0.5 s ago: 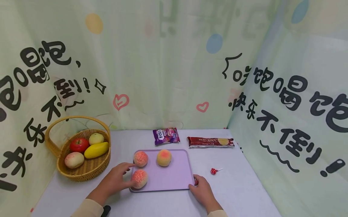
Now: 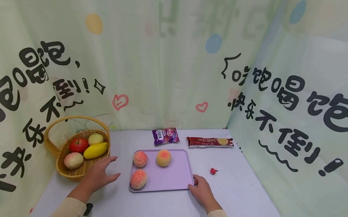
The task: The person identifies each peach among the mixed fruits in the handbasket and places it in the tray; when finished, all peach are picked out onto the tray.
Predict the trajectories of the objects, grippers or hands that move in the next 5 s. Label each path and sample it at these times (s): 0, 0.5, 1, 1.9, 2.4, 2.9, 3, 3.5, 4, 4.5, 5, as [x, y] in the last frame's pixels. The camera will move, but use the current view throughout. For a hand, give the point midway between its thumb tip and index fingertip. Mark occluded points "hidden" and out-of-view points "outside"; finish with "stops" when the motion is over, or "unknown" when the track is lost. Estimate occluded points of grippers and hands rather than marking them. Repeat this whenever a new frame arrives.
pale pink and cream peach: [73, 160] [73, 160] [73, 160] [75, 160] [75, 159] [76, 159] [76, 159] [78, 157] [82, 155] [88, 151] [98, 148]
left hand: [125, 164] [106, 156] [98, 153] [91, 157] [90, 160] [87, 159] [87, 158] [89, 156] [94, 153] [99, 146] [107, 147]

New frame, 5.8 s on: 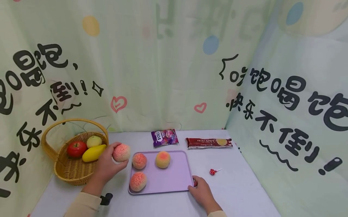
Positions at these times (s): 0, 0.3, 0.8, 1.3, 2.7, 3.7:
pale pink and cream peach: [121, 153] [133, 156] [145, 163] [152, 169] [166, 178] [165, 180]
left hand: [131, 152] [142, 154] [154, 162] [160, 168] [172, 175] [172, 177]

